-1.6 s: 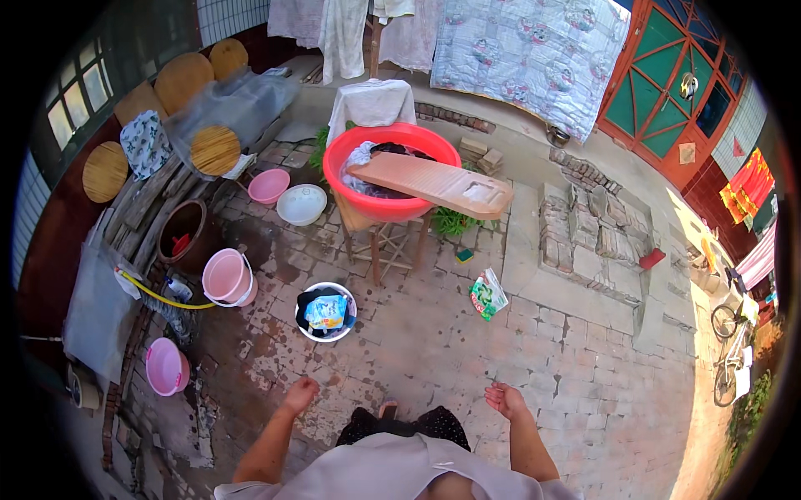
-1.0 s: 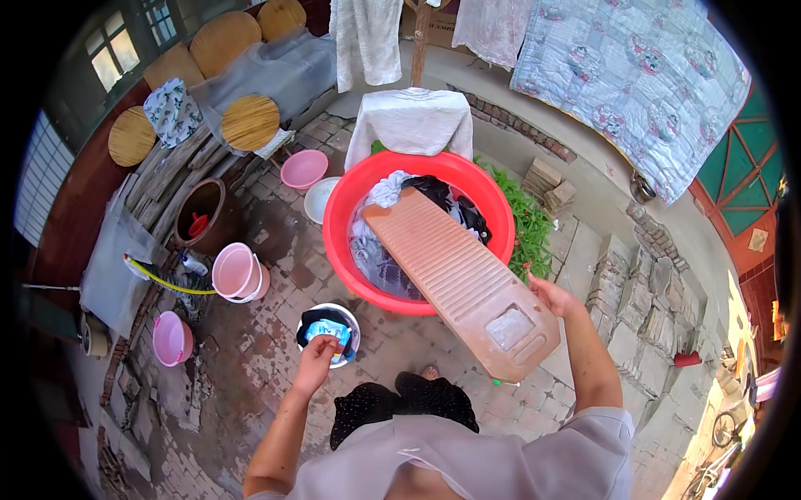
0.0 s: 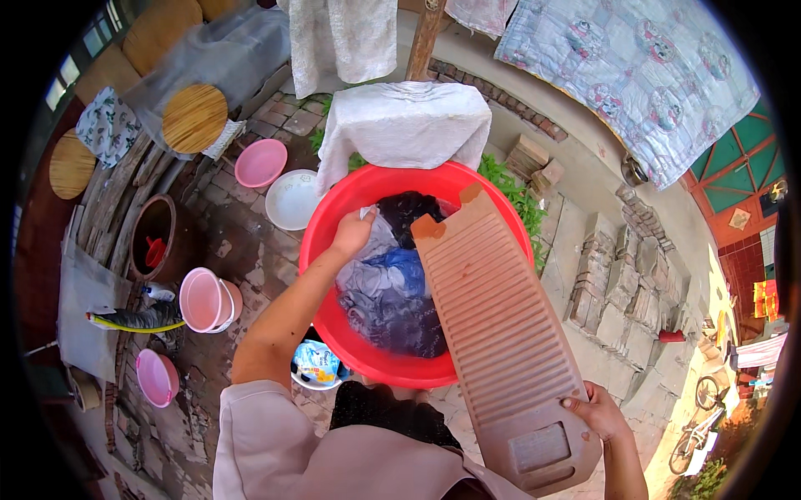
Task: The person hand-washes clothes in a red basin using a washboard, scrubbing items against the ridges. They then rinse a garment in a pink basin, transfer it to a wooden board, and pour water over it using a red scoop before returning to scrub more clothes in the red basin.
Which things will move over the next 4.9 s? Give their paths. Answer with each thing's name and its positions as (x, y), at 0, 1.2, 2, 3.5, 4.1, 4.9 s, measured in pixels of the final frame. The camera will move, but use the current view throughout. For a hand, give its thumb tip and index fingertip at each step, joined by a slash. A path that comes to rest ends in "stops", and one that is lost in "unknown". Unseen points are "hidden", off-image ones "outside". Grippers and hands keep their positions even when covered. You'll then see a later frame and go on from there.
ridged wooden washboard: (503, 340) (441, 333) stops
pale grey-white garment: (373, 240) (390, 258) (419, 340) (443, 356) (433, 334) (432, 341)
left hand: (366, 207)/(364, 220) (411, 267)/(393, 262) (425, 328)/(430, 310) (423, 360)/(421, 337) (427, 315)/(431, 292) (425, 316)/(411, 315)
right hand: (562, 400)/(563, 394) (423, 295)/(428, 267) (445, 339)/(441, 321) (460, 370)/(457, 345) (444, 322)/(443, 306) (444, 365)/(444, 339)

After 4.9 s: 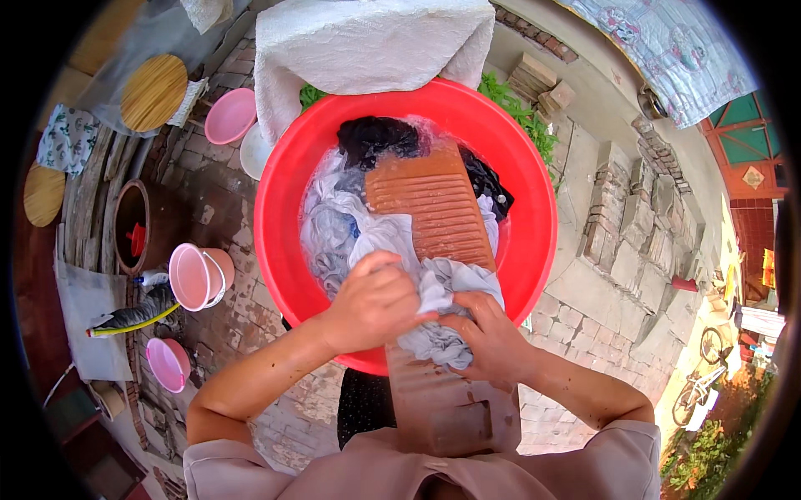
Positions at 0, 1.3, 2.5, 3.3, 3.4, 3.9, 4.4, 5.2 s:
pale grey-white garment: (438, 294) (417, 180) (427, 219) (455, 262) (470, 279) (470, 270) (450, 143) (429, 200)
left hand: (423, 289)/(402, 288) (388, 177)/(367, 162) (414, 201)/(408, 169) (427, 291)/(425, 268) (437, 305)/(435, 290) (430, 284)/(429, 254) (424, 150)/(417, 132) (421, 183)/(410, 163)
right hand: (452, 347)/(451, 315) (430, 193)/(438, 162) (447, 217)/(450, 177) (454, 293)/(448, 260) (459, 311)/(453, 277) (451, 287)/(441, 242) (464, 161)/(478, 160) (433, 184)/(437, 163)

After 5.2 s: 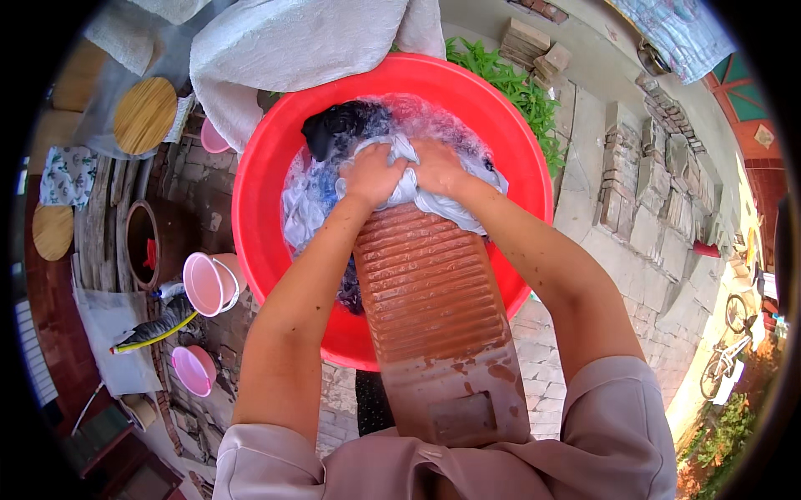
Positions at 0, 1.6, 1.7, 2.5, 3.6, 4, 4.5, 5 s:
pale grey-white garment: (411, 181) (426, 125) (426, 120) (409, 203) (411, 257) (427, 220) (419, 258) (436, 213)
left hand: (399, 165)/(385, 145) (362, 145)/(372, 143) (359, 144)/(373, 142) (411, 235)/(398, 197) (435, 291)/(417, 253) (421, 168)/(392, 157) (412, 194)/(409, 204) (401, 255)/(379, 223)
right hand: (412, 164)/(415, 141) (457, 65)/(437, 72) (463, 49)/(434, 56) (437, 252)/(428, 211) (453, 313)/(435, 262) (422, 213)/(417, 165) (408, 250)/(409, 208) (503, 151)/(440, 140)

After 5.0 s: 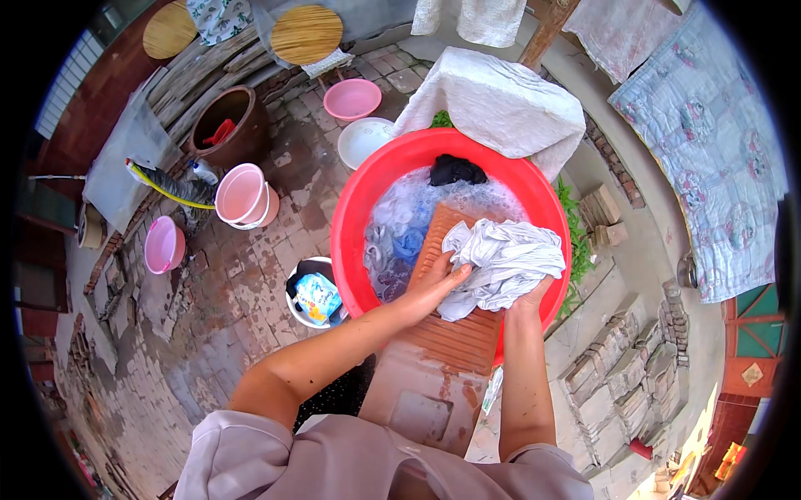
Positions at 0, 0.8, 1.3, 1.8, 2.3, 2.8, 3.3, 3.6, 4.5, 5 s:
pale grey-white garment: (501, 262) (310, 225) (231, 137) (286, 162) (182, 216) (120, 219) (129, 207) (143, 213) (157, 217) (139, 195)
pink basin with dark pink handles: (164, 245) (164, 245) (164, 245) (164, 245) (164, 245) (164, 245) (164, 245) (164, 245) (152, 256) (139, 244)
left hand: (472, 269)/(455, 250) (396, 261)/(422, 224) (260, 129)/(276, 108) (270, 188)/(275, 176) (198, 237)/(197, 227) (99, 254)/(91, 244) (135, 319)/(139, 320) (161, 292)/(165, 293) (145, 278)/(145, 279) (130, 271)/(132, 271)
right hand: (557, 252)/(529, 227) (463, 224)/(460, 195) (333, 114)/(314, 115) (312, 182)/(308, 179) (206, 189)/(199, 203) (114, 207)/(109, 214) (125, 191)/(123, 198) (145, 198)/(144, 205) (173, 204)/(170, 210) (161, 175)/(162, 180)

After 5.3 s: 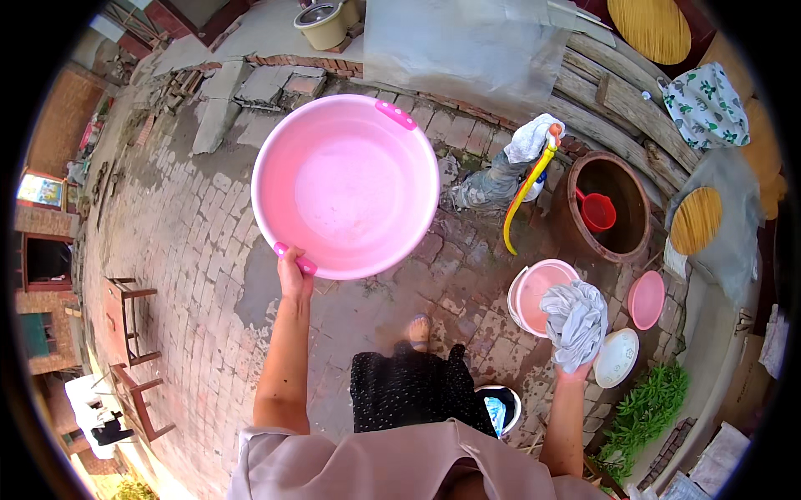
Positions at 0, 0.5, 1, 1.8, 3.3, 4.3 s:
pale grey-white garment: (574, 322) (635, 386) (645, 459) (625, 431) (582, 270) (582, 270)
pink basin with dark pink handles: (345, 187) (430, 239) (580, 264) (742, 302) (701, 311) (572, 301)
left hand: (301, 246)/(300, 235) (352, 288)/(349, 267) (520, 281)/(514, 257) (736, 323)/(735, 317) (692, 297)/(693, 294) (508, 362)/(498, 352)
right hand: (599, 324)/(590, 302) (651, 410)/(656, 391) (639, 473)/(647, 458) (650, 448)/(656, 435) (699, 349)/(700, 347) (626, 308)/(614, 298)

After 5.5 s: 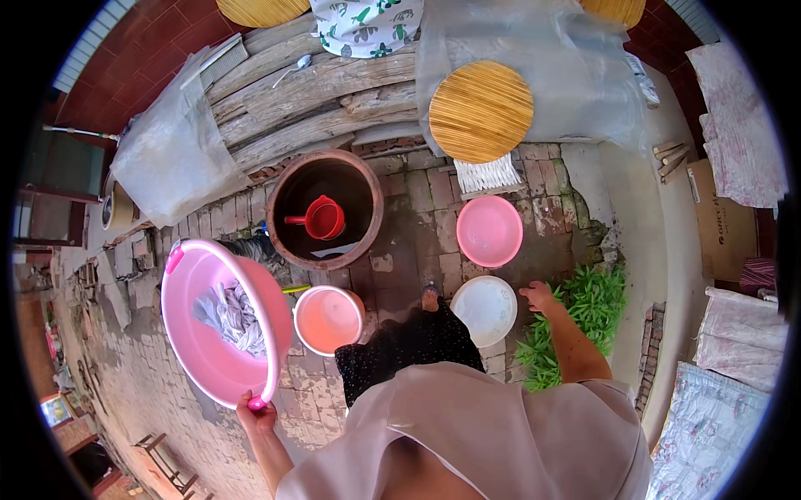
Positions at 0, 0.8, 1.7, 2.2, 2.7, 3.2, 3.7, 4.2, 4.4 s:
pink basin with dark pink handles: (225, 324) (230, 250) (218, 144) (248, 174) (238, 172) (256, 162) (271, 248) (299, 329) (311, 347)
rectangular wooden board: outside outside outside outside outside outside outside (277, 93) (262, 130)
left hand: (246, 388)/(247, 387) (269, 314)/(261, 309) (279, 160)/(271, 179) (275, 192)/(276, 209) (257, 214)/(256, 216) (277, 209)/(275, 212) (294, 315)/(289, 319) (340, 383)/(338, 387) (359, 393)/(357, 394)
right hand: (520, 289)/(527, 284) (532, 89)/(535, 91) outside outside unknown

